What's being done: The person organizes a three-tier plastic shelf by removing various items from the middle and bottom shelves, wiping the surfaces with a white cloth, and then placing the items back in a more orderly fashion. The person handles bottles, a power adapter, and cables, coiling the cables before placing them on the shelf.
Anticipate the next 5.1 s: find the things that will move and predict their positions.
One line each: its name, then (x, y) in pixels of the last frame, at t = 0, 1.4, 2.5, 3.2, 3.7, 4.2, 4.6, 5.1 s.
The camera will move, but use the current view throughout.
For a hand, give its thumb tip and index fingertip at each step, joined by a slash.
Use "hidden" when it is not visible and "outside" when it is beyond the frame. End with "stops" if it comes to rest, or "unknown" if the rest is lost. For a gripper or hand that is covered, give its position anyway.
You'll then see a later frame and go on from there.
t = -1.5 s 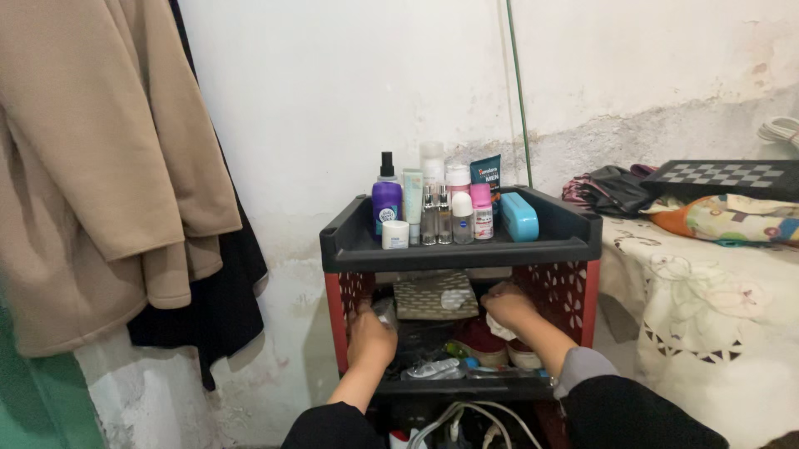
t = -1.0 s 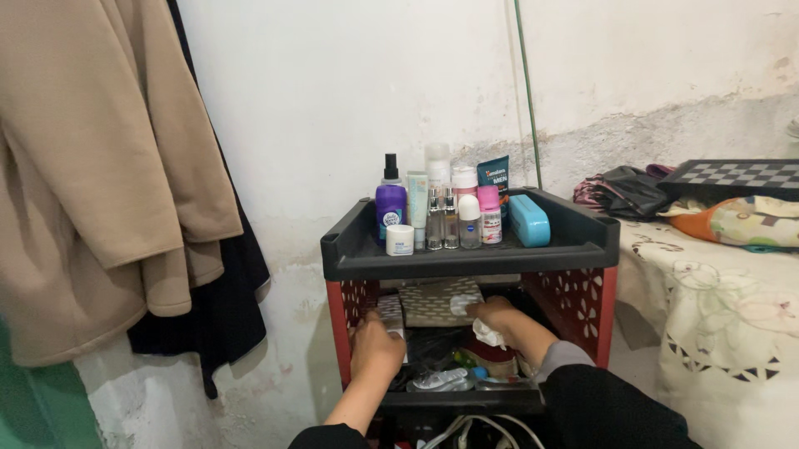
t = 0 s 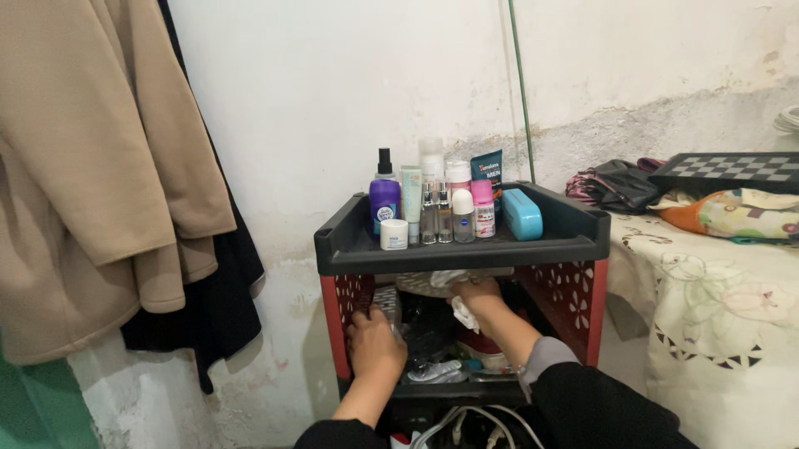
white wiping cloth: (464, 313) (467, 325) outside outside outside outside outside (497, 435)
long white box: (387, 307) (394, 305) (425, 427) outside outside outside outside hidden
beige woven pouch: (431, 283) (444, 283) (506, 399) outside outside outside outside hidden
left hand: (395, 339)/(372, 305) (388, 309)/(367, 306) outside/(409, 436) outside outside outside outside outside
right hand: (454, 287)/(453, 292) (460, 293)/(456, 294) (538, 417)/(535, 416) outside outside outside outside (502, 426)/(485, 396)

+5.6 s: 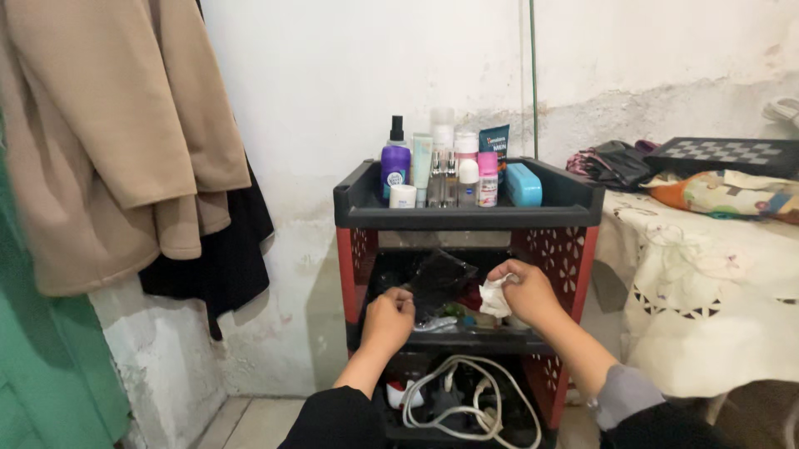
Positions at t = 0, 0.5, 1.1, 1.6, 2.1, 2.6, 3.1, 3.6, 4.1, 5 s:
white wiping cloth: (494, 297) (481, 313) (464, 296) (483, 280) hidden hidden hidden hidden hidden hidden
black item in plastic wrap: (437, 283) (428, 283) (428, 263) (403, 283) (403, 282) (401, 282) (405, 283) (404, 280) (407, 280) (445, 324)
pair of red shoes: (478, 303) (478, 303) (478, 303) (478, 303) (474, 293) (470, 293) (474, 295) (481, 298) (485, 282) (514, 322)
left hand: (409, 301)/(408, 295) (385, 296)/(384, 275) (384, 280)/(386, 286) (390, 280)/(401, 286) (390, 279)/(402, 281) (390, 280)/(402, 282) (392, 280)/(404, 283) (392, 280)/(404, 283) (393, 282)/(403, 285) (420, 293)/(437, 300)
right hand: (507, 289)/(491, 280) (466, 292)/(465, 277) (454, 269)/(452, 251) (465, 261)/(463, 250) (472, 313)/(481, 290) (473, 318)/(467, 285) (476, 317)/(468, 286) (484, 298)/(474, 285) (496, 264)/(480, 251) (529, 301)/(529, 290)

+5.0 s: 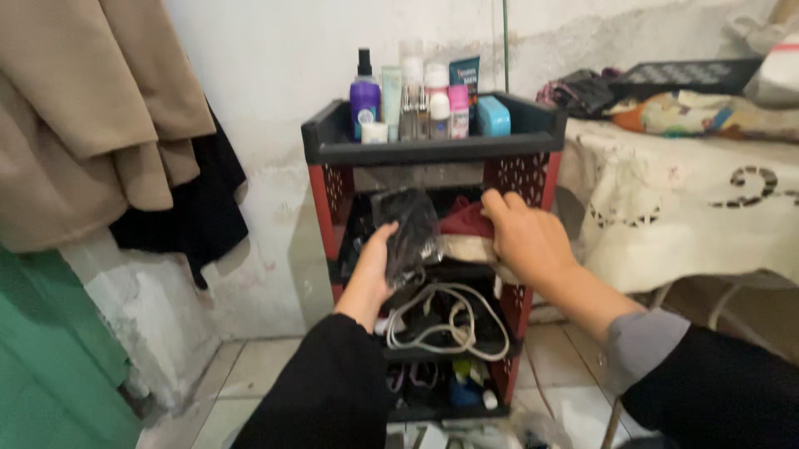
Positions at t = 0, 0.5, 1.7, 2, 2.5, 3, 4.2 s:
white wiping cloth: hidden hidden hidden outside (520, 406) (502, 300) (424, 244)
black item in plastic wrap: (408, 232) (405, 308) outside outside (467, 440) (467, 440) hidden
pair of red shoes: (474, 232) (491, 334) outside outside outside outside hidden
black polka-dot fabric: hidden (394, 253) (394, 253) (394, 253) (394, 253) (394, 253) (380, 222)
left hand: (394, 225)/(411, 231) (383, 257)/(403, 260) (471, 439)/(473, 443) (471, 445)/outside (459, 382)/(456, 388) (440, 263)/(448, 263) (354, 209)/(357, 204)
right hand: (492, 218)/(492, 209) (510, 274)/(513, 262) outside/(527, 442) outside (476, 378)/(480, 374) (457, 267)/(459, 262) (386, 221)/(407, 221)

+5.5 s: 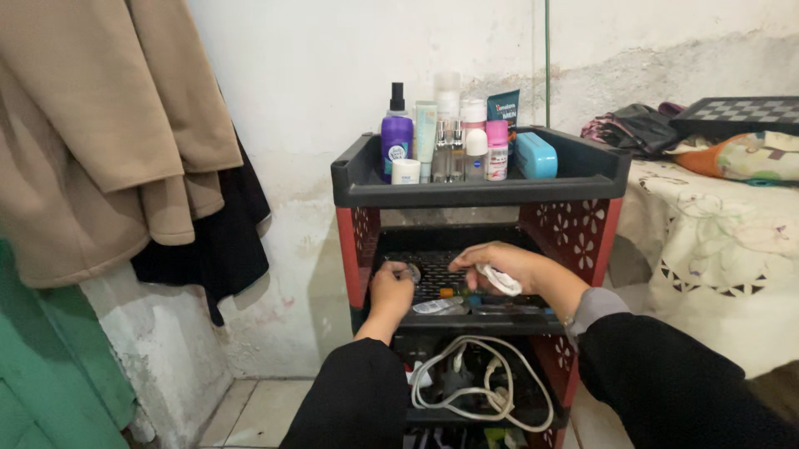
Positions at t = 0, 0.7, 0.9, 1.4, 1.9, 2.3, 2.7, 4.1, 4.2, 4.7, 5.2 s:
white wiping cloth: (499, 279) (505, 311) (510, 309) (529, 301) (505, 287) (500, 294) (493, 294) (515, 271) (518, 275) (535, 350) outside
dark bottle with white label: (407, 273) (409, 277) (405, 272) (427, 285) (425, 279) (442, 282) (448, 282) (445, 265) (444, 266) (451, 348) outside
clear bottle with blue cap: (437, 306) (437, 306) (437, 306) (437, 306) (437, 306) (457, 301) (458, 305) (444, 287) (444, 286) (446, 353) outside
baby oil bottle with blue cap: (506, 309) (507, 309) (508, 309) (510, 309) (490, 284) (486, 274) (478, 275) (508, 257) (508, 261) (517, 330) outside
small green bottle with orange cap: (458, 293) (458, 292) (472, 286) (471, 285) (471, 285) (470, 277) hidden (487, 249) (485, 252) (487, 319) (467, 447)
left hand: (406, 271)/(403, 267) (417, 291)/(405, 275) (418, 294)/(401, 274) (421, 301)/(406, 285) (422, 286)/(407, 283) (465, 309)/(426, 294) (456, 318)/(430, 294) (456, 281)/(431, 284) (455, 279)/(433, 285) (447, 332)/(452, 339) outside
right hand: (463, 263)/(452, 273) (466, 318)/(470, 289) (474, 316)/(478, 289) (501, 315)/(502, 310) (474, 273)/(486, 272) (469, 290)/(487, 269) (467, 297)/(478, 263) (487, 251)/(486, 251) (488, 254)/(488, 254) (494, 319)/(491, 308) outside/(472, 428)

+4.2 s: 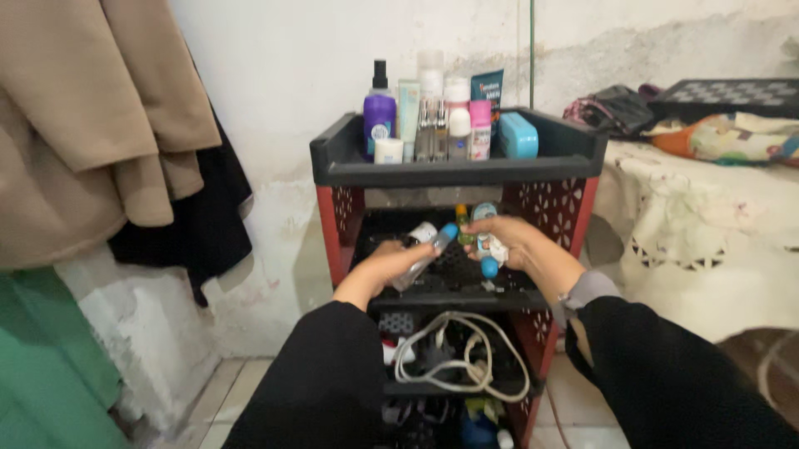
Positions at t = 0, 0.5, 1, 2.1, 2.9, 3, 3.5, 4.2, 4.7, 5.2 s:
white wiping cloth: (496, 248) (507, 318) (504, 447) outside (451, 413) (454, 381) (458, 284) (453, 237) (452, 246) (425, 256)
dark bottle with white label: (419, 237) (420, 312) (391, 423) outside outside outside hidden hidden hidden hidden
clear bottle with blue cap: (422, 259) (419, 330) outside outside outside outside hidden hidden hidden hidden
baby oil bottle with blue cap: (486, 234) (489, 313) (471, 443) outside outside outside hidden hidden hidden hidden
small green bottle with orange cap: (463, 226) (460, 287) (441, 410) hidden hidden hidden hidden hidden hidden hidden
left hand: (433, 252)/(413, 260) (422, 302)/(428, 310) (390, 419)/(397, 426) outside (419, 378)/(432, 394) (422, 341)/(440, 359) (450, 273)/(458, 264) (408, 242)/(410, 232) (385, 265)/(385, 253) (394, 268)/(389, 272)
right hand: (467, 228)/(467, 229) (469, 288)/(466, 278) (455, 418)/(447, 393) outside (429, 357)/(418, 362) (437, 324)/(425, 328) (450, 222)/(433, 228) (453, 227)/(449, 223) (460, 252)/(459, 246) (436, 256)/(430, 249)

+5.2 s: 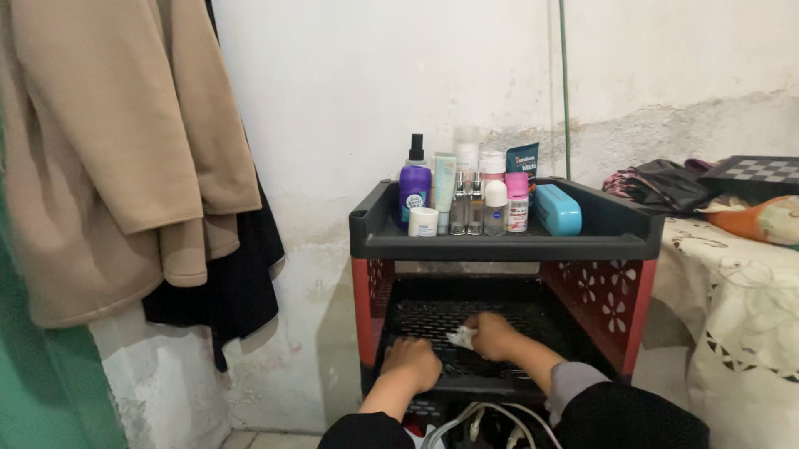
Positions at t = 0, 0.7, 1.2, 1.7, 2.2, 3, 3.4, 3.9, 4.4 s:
white wiping cloth: (462, 337) (518, 372) (507, 332) hidden hidden (407, 307) (408, 306) (410, 305) (524, 303)
left hand: (432, 355)/(425, 357) (434, 363)/(438, 368) (435, 362)/(437, 364) (423, 339)/(425, 344) (418, 340)/(416, 325) (420, 347)/(405, 309) (415, 336)/(398, 297) (416, 341)/(400, 300) (413, 345)/(396, 304)
right hand: (474, 338)/(467, 329) (530, 365)/(508, 365) (517, 329)/(511, 327) (523, 306)/(526, 314) (487, 314)/(486, 308) (418, 308)/(423, 308) (401, 324)/(405, 318) (427, 319)/(425, 319) (532, 321)/(530, 318)

